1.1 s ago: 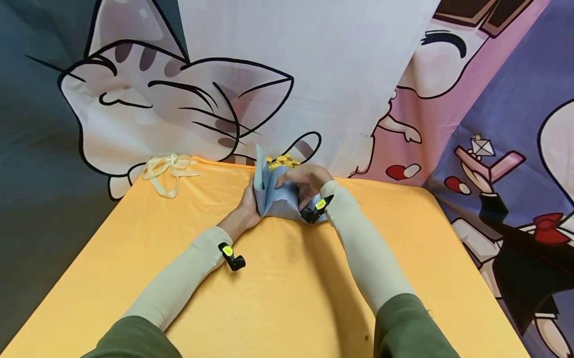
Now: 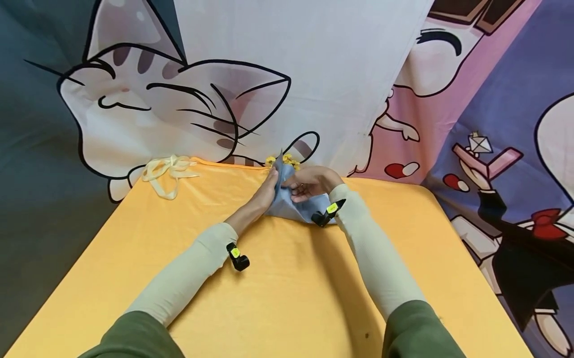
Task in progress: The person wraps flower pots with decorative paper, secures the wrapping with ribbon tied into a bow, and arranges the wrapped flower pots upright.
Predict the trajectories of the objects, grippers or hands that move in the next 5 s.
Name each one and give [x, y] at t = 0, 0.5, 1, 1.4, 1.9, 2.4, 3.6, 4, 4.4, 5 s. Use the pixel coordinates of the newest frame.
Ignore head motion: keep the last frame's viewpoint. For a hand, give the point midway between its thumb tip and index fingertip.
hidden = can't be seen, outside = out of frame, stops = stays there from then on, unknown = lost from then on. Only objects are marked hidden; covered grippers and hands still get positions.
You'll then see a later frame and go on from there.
yellow flower pot in blue wrapping paper: [286, 194] [292, 193] [290, 193] [292, 193] [294, 193] [298, 193] [295, 190] [296, 191] [291, 189] [286, 187]
left hand: [274, 167] [285, 170] [286, 172] [289, 177] [289, 177] [287, 173] [294, 183] [294, 183] [286, 177] [283, 175]
right hand: [285, 189] [293, 193] [291, 192] [293, 193] [329, 191] [322, 194] [303, 173] [301, 186] [293, 191] [285, 189]

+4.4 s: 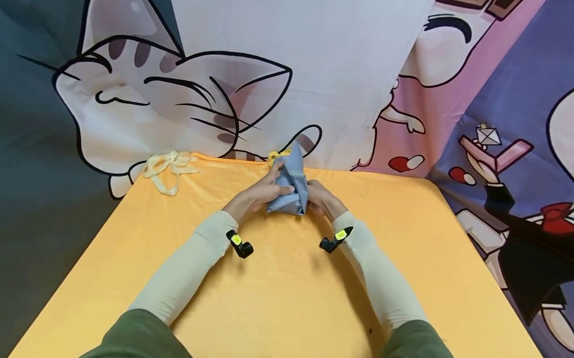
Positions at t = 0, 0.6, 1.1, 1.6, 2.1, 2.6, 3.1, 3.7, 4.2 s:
left hand: [288, 173] [284, 170] [289, 190] [281, 199] [284, 191] [281, 195] [281, 199] [279, 190] [279, 193]
right hand: [295, 186] [287, 184] [289, 183] [286, 182] [286, 181] [284, 176] [283, 176] [284, 180] [289, 189]

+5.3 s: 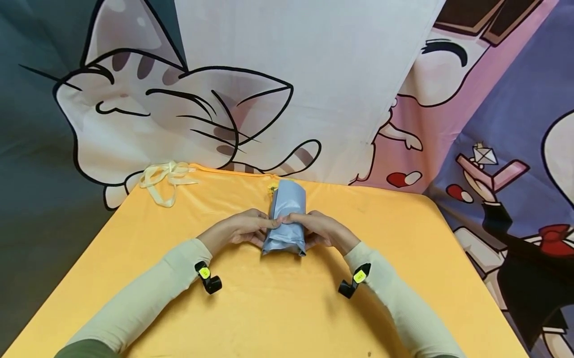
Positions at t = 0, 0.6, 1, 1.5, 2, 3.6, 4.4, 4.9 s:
cream ribbon: [165, 179] [165, 179] [159, 176] [186, 178] [207, 184] [221, 185] [256, 184] hidden
left hand: [279, 227] [214, 182] [194, 177] [273, 157] [333, 168] [281, 218] stops
right hand: [286, 226] [286, 226] [285, 227] [286, 228] [288, 227] [323, 210] [394, 208] unknown

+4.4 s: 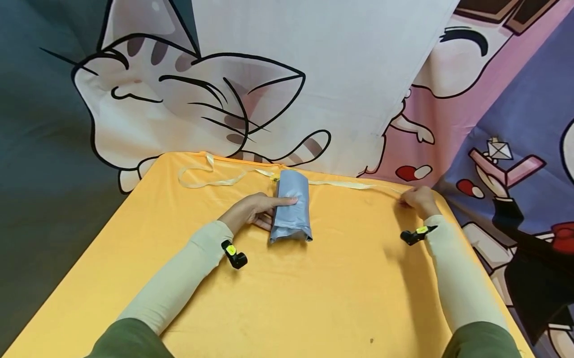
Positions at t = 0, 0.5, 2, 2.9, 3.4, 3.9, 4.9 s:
cream ribbon: [265, 174] hidden [320, 187] [320, 187] [323, 188] [322, 198] [264, 210]
left hand: [286, 208] [288, 208] [291, 208] [277, 184] [272, 183] [274, 200] [275, 191]

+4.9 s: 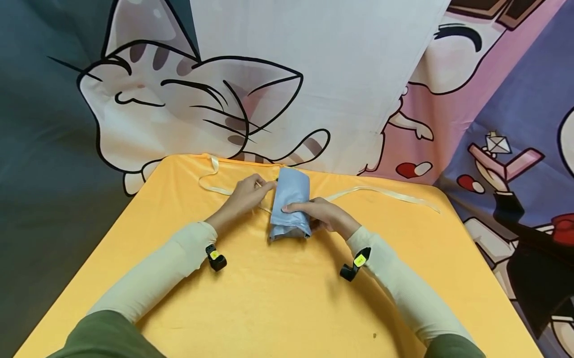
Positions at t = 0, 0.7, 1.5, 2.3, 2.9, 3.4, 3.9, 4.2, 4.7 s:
cream ribbon: [265, 209] [331, 196] [264, 209] [265, 209] [334, 198] [296, 187] stops
left hand: [276, 191] [272, 194] [220, 159] [271, 142] [342, 146] [316, 164] [282, 208] [288, 208] [289, 208]
right hand: [290, 212] [289, 214] [290, 215] [290, 215] [291, 216] [289, 216] [288, 213] [289, 213] [307, 211]

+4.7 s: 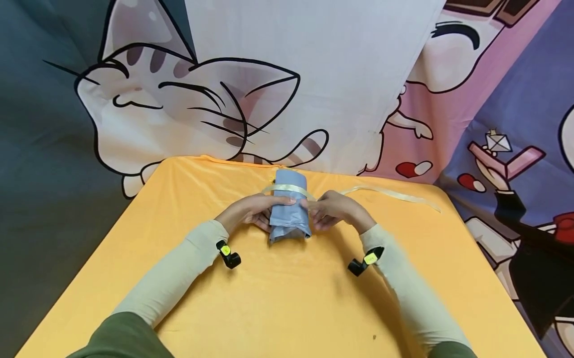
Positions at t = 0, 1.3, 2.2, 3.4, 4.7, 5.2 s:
cream ribbon: [293, 188] [306, 192] [324, 199] [325, 201] [318, 206] [320, 206]
right hand: [305, 212] [337, 209] [394, 215] [414, 223] [414, 199] [414, 205]

